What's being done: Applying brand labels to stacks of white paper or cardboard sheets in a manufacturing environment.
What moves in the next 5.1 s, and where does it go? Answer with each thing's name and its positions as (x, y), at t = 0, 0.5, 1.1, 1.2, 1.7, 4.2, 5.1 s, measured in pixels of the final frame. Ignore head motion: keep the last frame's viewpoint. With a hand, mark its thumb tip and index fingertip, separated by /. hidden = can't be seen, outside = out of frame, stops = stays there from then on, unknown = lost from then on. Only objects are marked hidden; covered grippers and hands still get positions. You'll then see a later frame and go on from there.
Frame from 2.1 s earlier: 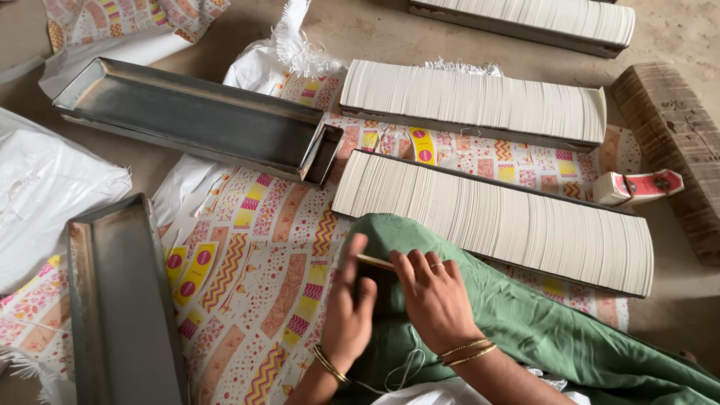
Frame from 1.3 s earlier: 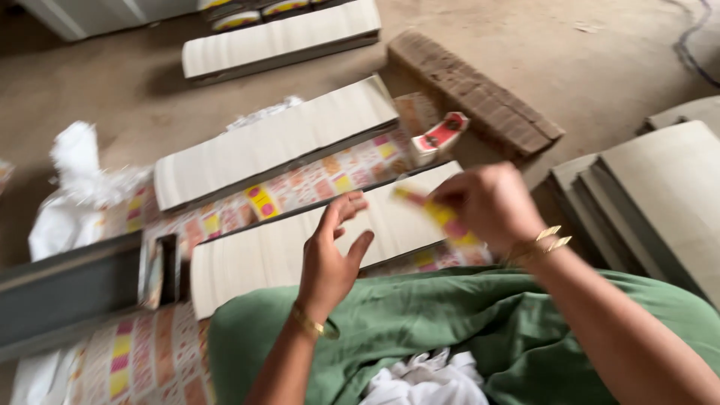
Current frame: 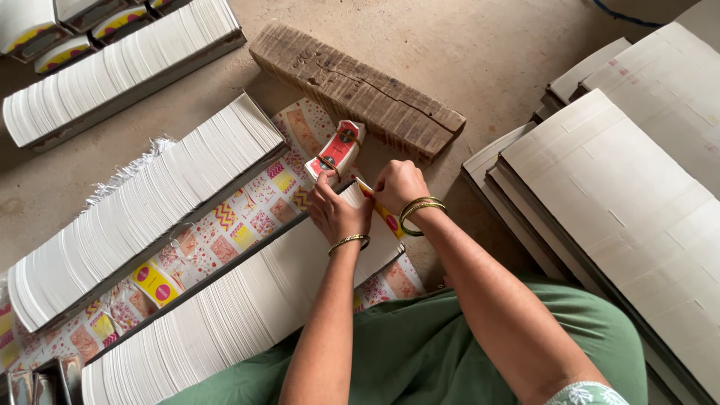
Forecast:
left hand: (372, 198)/(330, 172) (367, 197)/(328, 173) (366, 199)/(325, 173) (366, 199)/(324, 174) (364, 195)/(325, 173) outside outside
right hand: (378, 194)/(377, 189) (392, 216)/(391, 210) (388, 219)/(391, 216) (388, 220)/(392, 218) (392, 222)/(393, 223) unknown

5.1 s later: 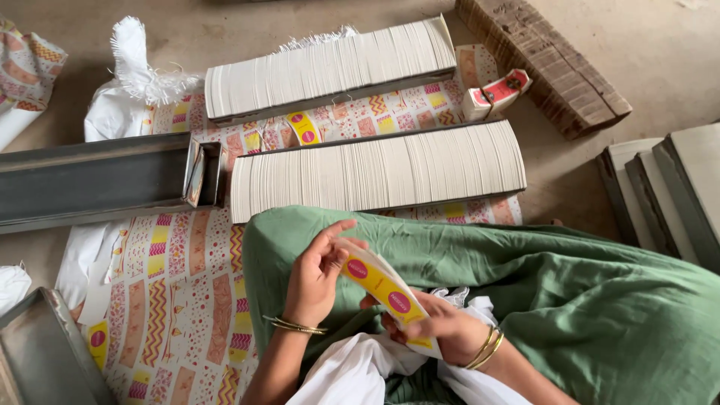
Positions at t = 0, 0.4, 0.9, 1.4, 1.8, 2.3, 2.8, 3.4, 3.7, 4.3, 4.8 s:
small stack of yellow printed paper blanks: (386, 295) (403, 304) (375, 305) (267, 294) (270, 290) (289, 287) (368, 212) (531, 148) (522, 147) (513, 147) (512, 150)
left hand: (346, 246)/(353, 226) (379, 259)/(387, 240) (358, 293)/(362, 279) (224, 310)/(214, 287) (214, 324)/(223, 282) (268, 293)/(253, 270) (338, 205)/(325, 182) (511, 133)/(497, 84) (520, 134)/(497, 83) (522, 133)/(492, 85) (509, 138)/(489, 83)
right hand: (399, 326)/(372, 295) (401, 294)/(379, 310) (363, 321)/(357, 316) (286, 293)/(279, 279) (293, 288)/(280, 273) (291, 290)/(280, 271) (388, 212)/(380, 199) (537, 136)/(546, 133) (525, 134)/(533, 136) (518, 136)/(520, 134) (520, 165)/(521, 159)

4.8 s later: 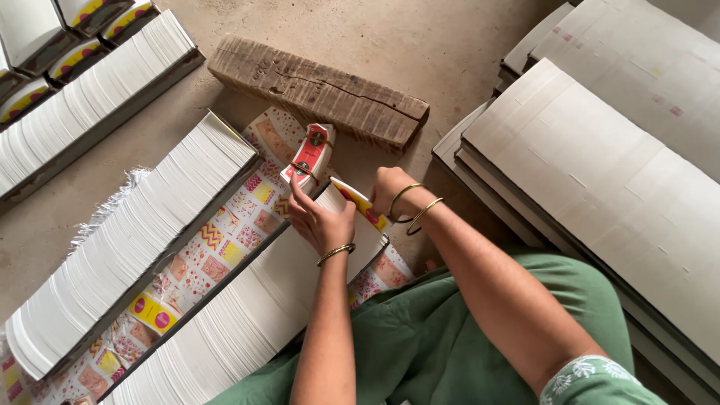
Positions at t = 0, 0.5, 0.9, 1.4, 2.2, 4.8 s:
rubber-banded bundle of red and white paper blanks: (309, 156) (309, 156) (309, 156) (309, 156) (309, 156) (165, 351)
left hand: (348, 201)/(289, 174) (347, 202)/(288, 175) (345, 201)/(287, 176) (348, 195)/(285, 175) (347, 201)/(286, 177) (128, 367)/(141, 368)
right hand: (375, 214)/(374, 204) (376, 221)/(382, 214) (384, 219)/(385, 216) (348, 190)/(352, 185) (373, 217)/(377, 214) unknown

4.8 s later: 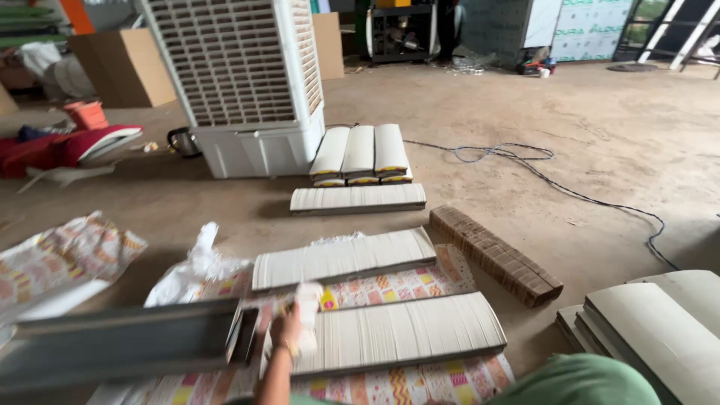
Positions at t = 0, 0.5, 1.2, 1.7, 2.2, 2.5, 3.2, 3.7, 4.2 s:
rubber-banded bundle of red and white paper blanks: (306, 315) (285, 302) (245, 276) (241, 296) (295, 311) (308, 309) (333, 286) (371, 300) (404, 314)
long metal tray filled with white paper blanks: (385, 334) (385, 334) (385, 334) (394, 351) (393, 340) (388, 335) (390, 323) (390, 321) (393, 317)

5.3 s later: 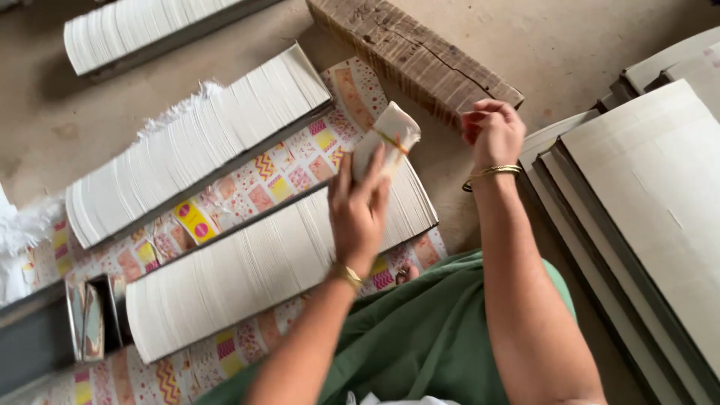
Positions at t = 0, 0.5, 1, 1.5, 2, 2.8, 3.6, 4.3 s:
rubber-banded bundle of red and white paper blanks: (384, 146) (417, 172) (418, 157) (441, 210) (325, 153) stops
long metal tray filled with white paper blanks: (281, 264) (281, 264) (281, 264) (281, 264) (274, 270) (291, 262) (270, 254) (287, 273)
left hand: (393, 189)/(395, 160) (413, 196)/(416, 170) (416, 169)/(421, 141) (427, 233)/(447, 206) (261, 185)/(254, 166) (167, 302)/(161, 316) (148, 309)/(129, 315) (202, 281)/(212, 272)
right hand: (490, 121)/(481, 104) (532, 113)/(530, 102) (531, 111)/(527, 97) (544, 110)/(539, 98) (406, 170)/(416, 167) (420, 186)/(441, 178) (419, 176)/(428, 166) (421, 180)/(440, 166)

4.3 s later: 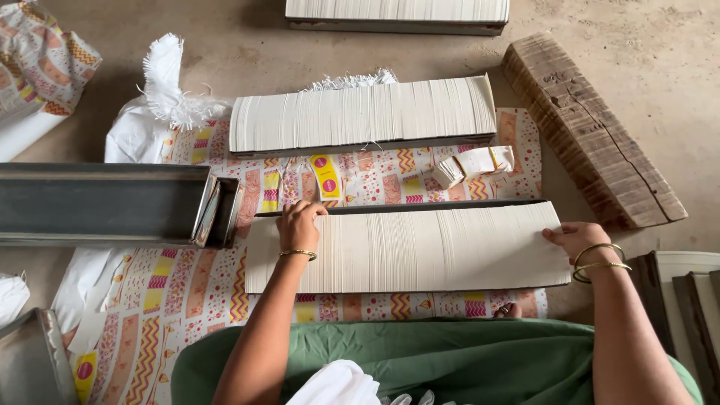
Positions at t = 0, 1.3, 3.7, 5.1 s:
long metal tray filled with white paper blanks: (407, 247) (404, 261) (395, 256) (395, 256)
left hand: (311, 216)/(323, 214) (257, 241)/(270, 227) outside (553, 219)/(535, 158)
right hand: (541, 232)/(560, 230) (543, 241)/(558, 242) outside (554, 237)/(553, 242)

